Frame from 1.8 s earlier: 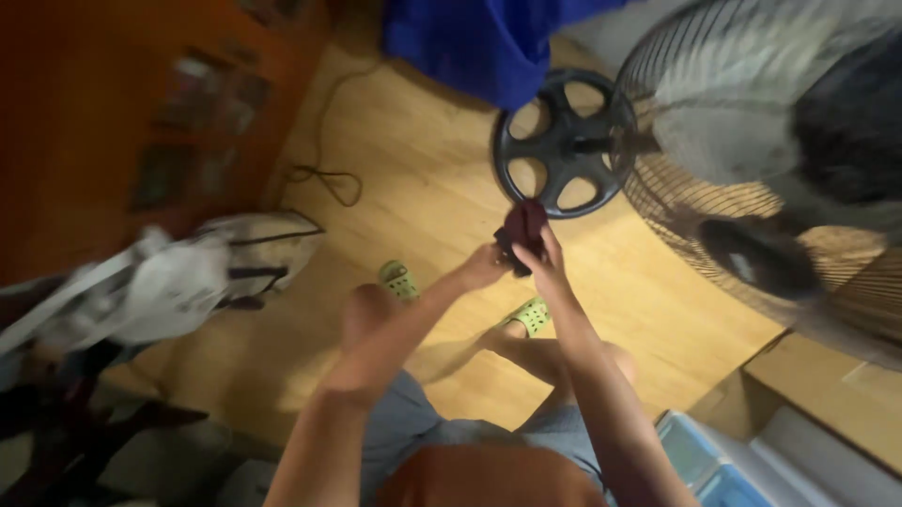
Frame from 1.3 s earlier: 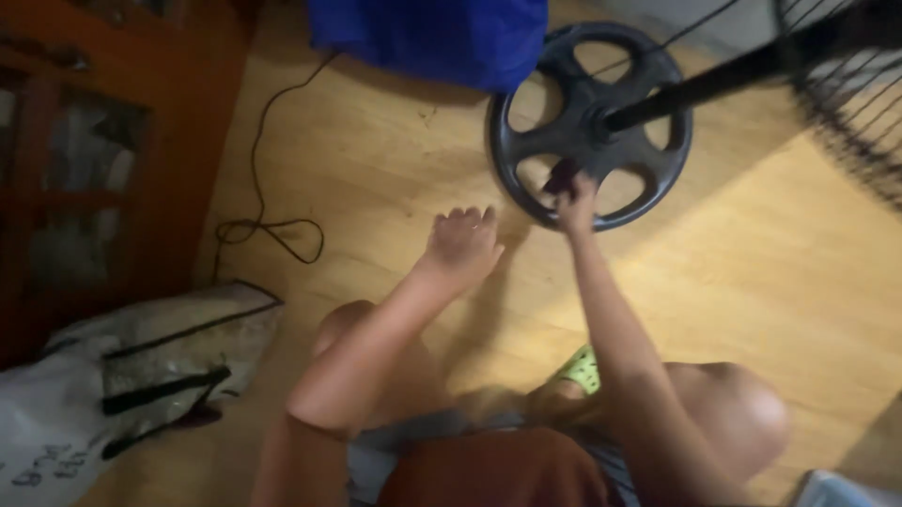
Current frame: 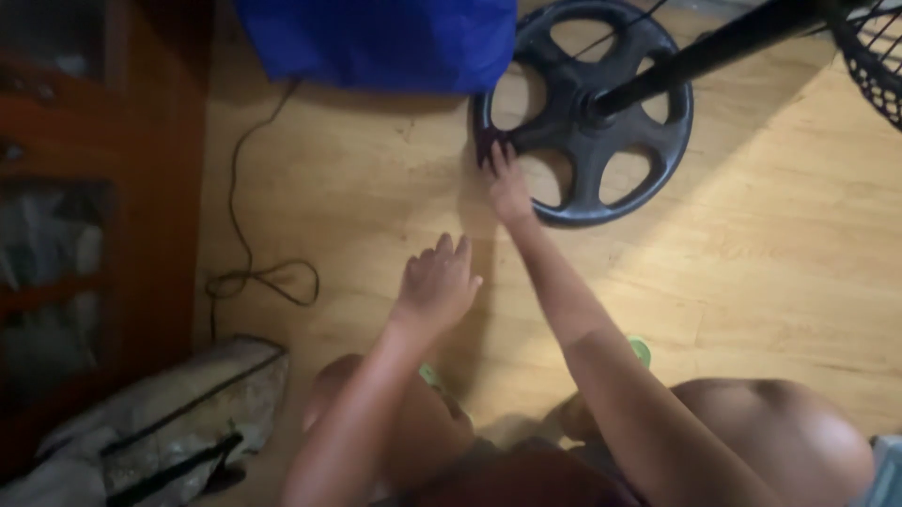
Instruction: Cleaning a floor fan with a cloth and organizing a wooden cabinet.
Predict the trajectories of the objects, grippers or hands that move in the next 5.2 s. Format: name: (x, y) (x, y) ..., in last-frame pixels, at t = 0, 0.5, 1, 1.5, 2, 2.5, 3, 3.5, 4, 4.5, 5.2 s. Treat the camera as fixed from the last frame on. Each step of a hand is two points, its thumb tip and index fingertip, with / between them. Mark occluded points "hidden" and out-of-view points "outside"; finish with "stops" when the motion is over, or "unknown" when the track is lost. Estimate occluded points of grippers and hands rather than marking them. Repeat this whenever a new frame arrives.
dark maroon cloth: (495, 145) (502, 149) (528, 127) (580, 206) (590, 190) (592, 146) (522, 183) (527, 201) (679, 152) (630, 110) (642, 90)
left hand: (477, 283)/(461, 241) (487, 280)/(473, 237) (478, 276)/(467, 233) (503, 283)/(494, 238) (502, 278)/(491, 238) (504, 280)/(493, 241) (515, 298)/(506, 247) (570, 300)/(571, 256) (624, 320)/(633, 289) (665, 115)/(655, 59) (621, 56)/(619, 31)
right hand: (493, 173)/(485, 153) (511, 177)/(507, 160) (519, 146)/(518, 135) (567, 231)/(570, 215) (573, 215)/(577, 196) (558, 175)/(576, 155) (502, 223)/(515, 195) (542, 229)/(518, 212) (680, 183)/(664, 165) (621, 140)/(626, 120) (632, 104)/(641, 64)

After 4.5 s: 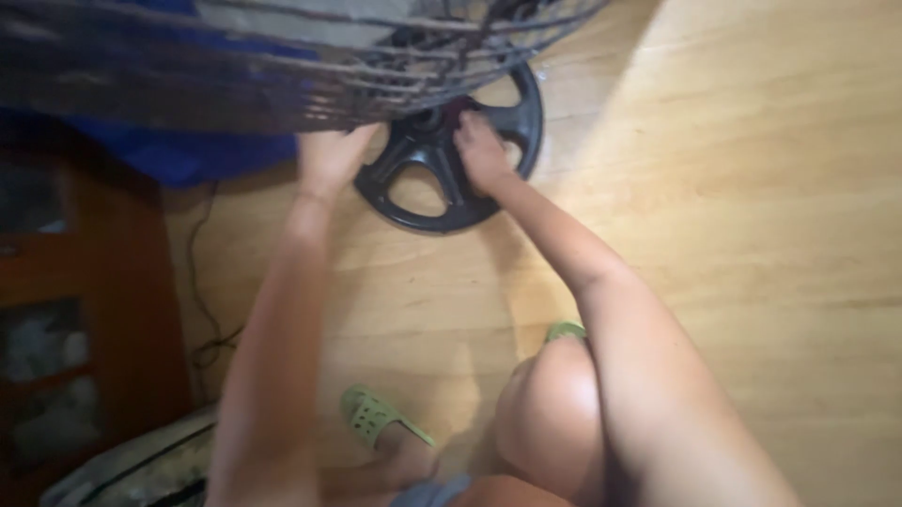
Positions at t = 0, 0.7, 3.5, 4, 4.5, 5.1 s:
dark maroon cloth: (459, 113) (425, 96) (452, 106) (453, 124) (431, 162) (371, 161)
black pedestal floor fan: (430, 92) (430, 92) (430, 92) (430, 92) (444, 94) (434, 114)
left hand: (381, 120)/(347, 79) (359, 82)/(349, 63) unknown
right hand: (465, 143)/(464, 123) (423, 112)/(408, 76) (444, 144)/(429, 115) (464, 153)/(451, 128) (434, 191)/(418, 167) (372, 195)/(374, 165)

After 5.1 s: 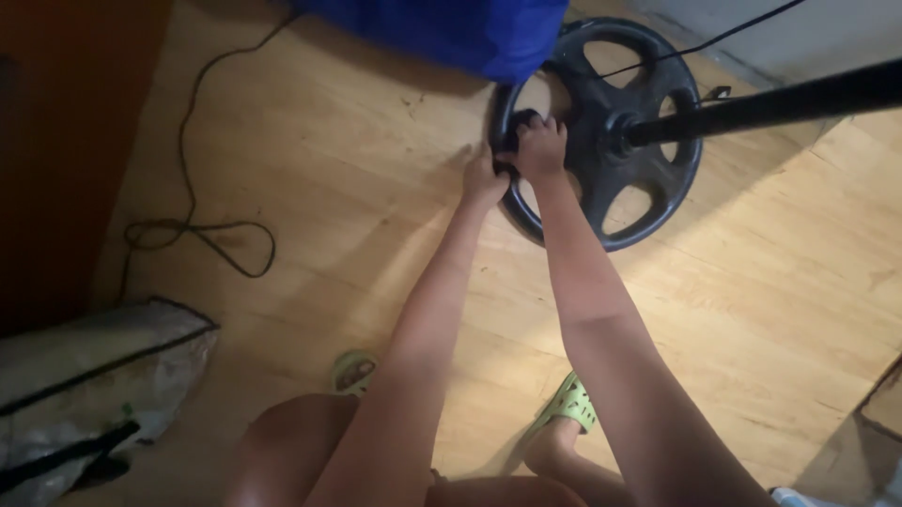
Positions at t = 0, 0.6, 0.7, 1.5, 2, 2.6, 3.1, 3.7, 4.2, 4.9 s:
dark maroon cloth: (524, 125) (570, 263) (578, 286) (555, 211) (573, 158) (594, 234) (596, 238) (551, 221) (577, 149) (643, 196)
black pedestal floor fan: (637, 134) (671, 220) (670, 241) (659, 244) stops
left hand: (507, 163)/(494, 141) (524, 219)/(523, 216) (522, 205)/(525, 198) (505, 180)/(507, 163) (517, 180)/(527, 165) (528, 196)/(544, 178) (525, 201)/(546, 180) (522, 203)/(543, 175) (528, 202)/(542, 172) (546, 209)/(555, 187)
right hand: (500, 160)/(520, 130) (568, 302)/(568, 271) (577, 321)/(575, 295) (545, 237)/(549, 220) (545, 185)/(551, 169) (569, 254)/(576, 239) (574, 262)/(580, 245) (539, 248)/(545, 229) (555, 175)/(565, 156) (613, 201)/(623, 194)

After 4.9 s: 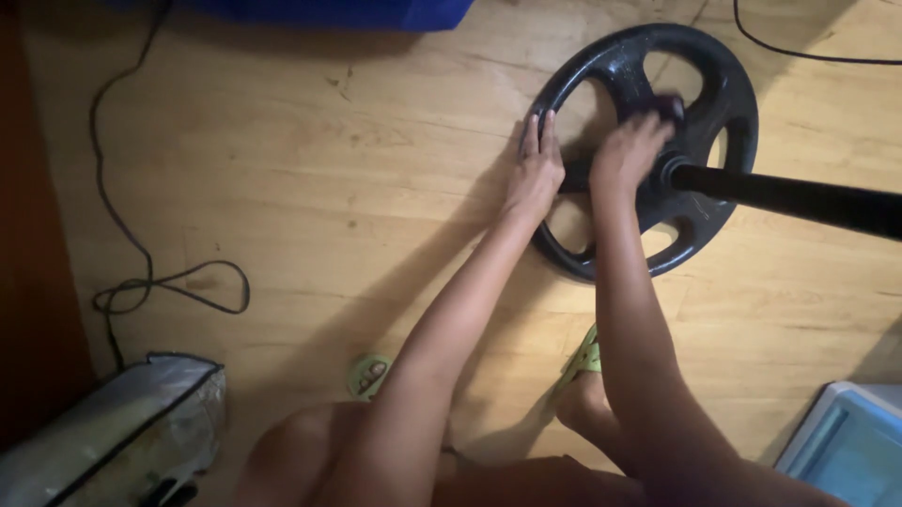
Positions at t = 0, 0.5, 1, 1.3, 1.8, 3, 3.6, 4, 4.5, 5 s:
dark maroon cloth: (662, 114) (635, 100) (631, 53) (629, 136) (704, 134) (729, 68) (738, 92) (704, 235) (654, 131) (643, 108)
left hand: (541, 162)/(548, 131) (543, 159)/(549, 131) (543, 160)/(548, 138) (540, 175)/(547, 127) (540, 162)/(549, 121) (547, 186)/(555, 112) (547, 199)/(532, 142) (555, 200)/(541, 142) (535, 179)/(546, 144) (538, 172)/(542, 148)
right hand: (625, 129)/(636, 117) (605, 130)/(615, 110) (609, 87)/(620, 61) (617, 174)/(616, 150) (724, 155)/(717, 148) (724, 91)/(736, 81) (728, 120)/(739, 104) (714, 232)/(716, 212) (636, 152)/(644, 128) (620, 123)/(624, 118)

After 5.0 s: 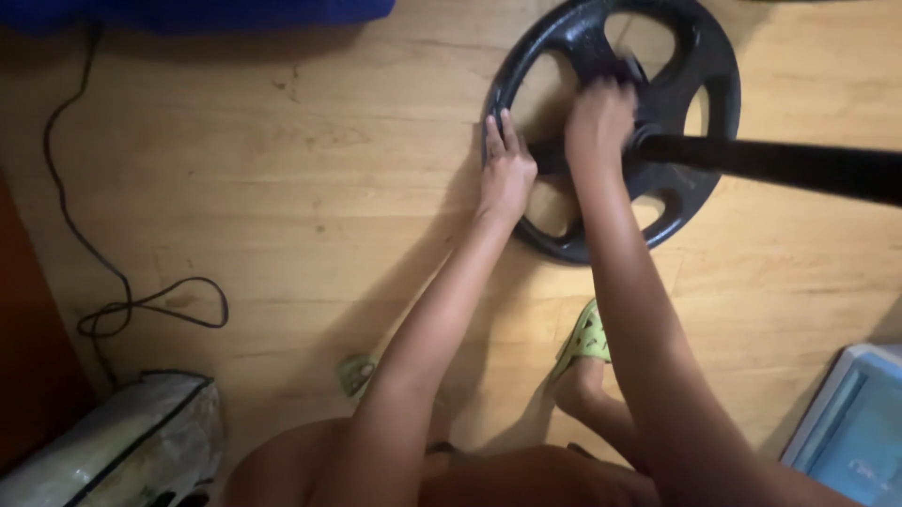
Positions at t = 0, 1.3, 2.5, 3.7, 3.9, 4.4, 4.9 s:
dark maroon cloth: (615, 76) (598, 166) (623, 249) (661, 183) (656, 183) (654, 189) (648, 195)
left hand: (510, 155)/(512, 129) (477, 169)/(473, 115) (513, 183)/(513, 146) (520, 203)/(517, 150) (522, 201)/(516, 150) (592, 188)/(627, 150) (594, 176)/(631, 157)
right hand: (592, 95)/(597, 89) (578, 196)/(578, 178) (601, 261)/(618, 240) (599, 202)/(645, 186) (600, 202)/(635, 191) (623, 211)/(633, 197) (629, 211)/(637, 200)

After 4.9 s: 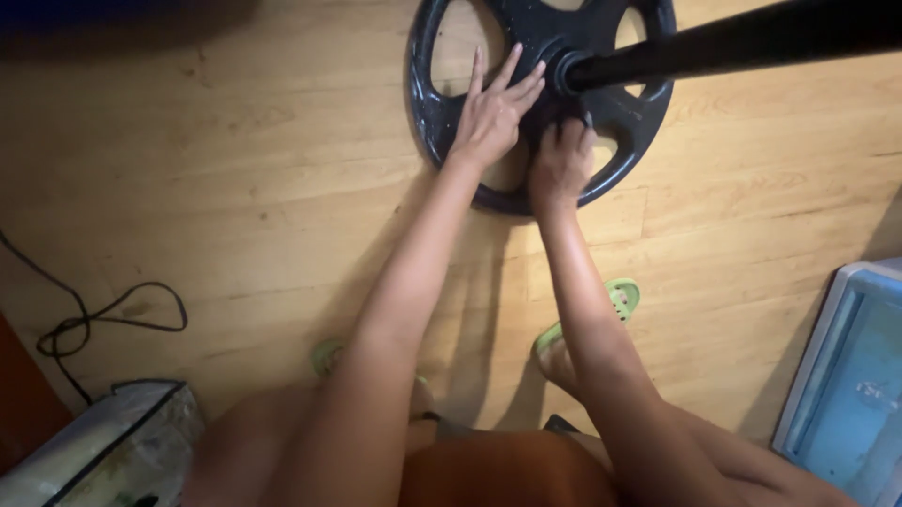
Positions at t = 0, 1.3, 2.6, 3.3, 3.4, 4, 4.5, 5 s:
dark maroon cloth: (565, 115) (589, 93) (607, 94) (547, 57) (546, 88) (576, 88) (547, 66) (595, 17)
left hand: (508, 105)/(541, 79) (491, 109)/(529, 68) (489, 111)/(537, 74) (475, 97)/(512, 37) (487, 102)/(522, 46) (508, 120)/(536, 75) (511, 118)/(525, 92) (492, 113)/(537, 78)
right hand: (551, 136)/(556, 123) (575, 128)/(573, 103) (601, 91)/(601, 68) (531, 92)/(539, 66) (532, 125)/(536, 104) (550, 119)/(549, 102) (523, 105)/(531, 82) (612, 18)/outside

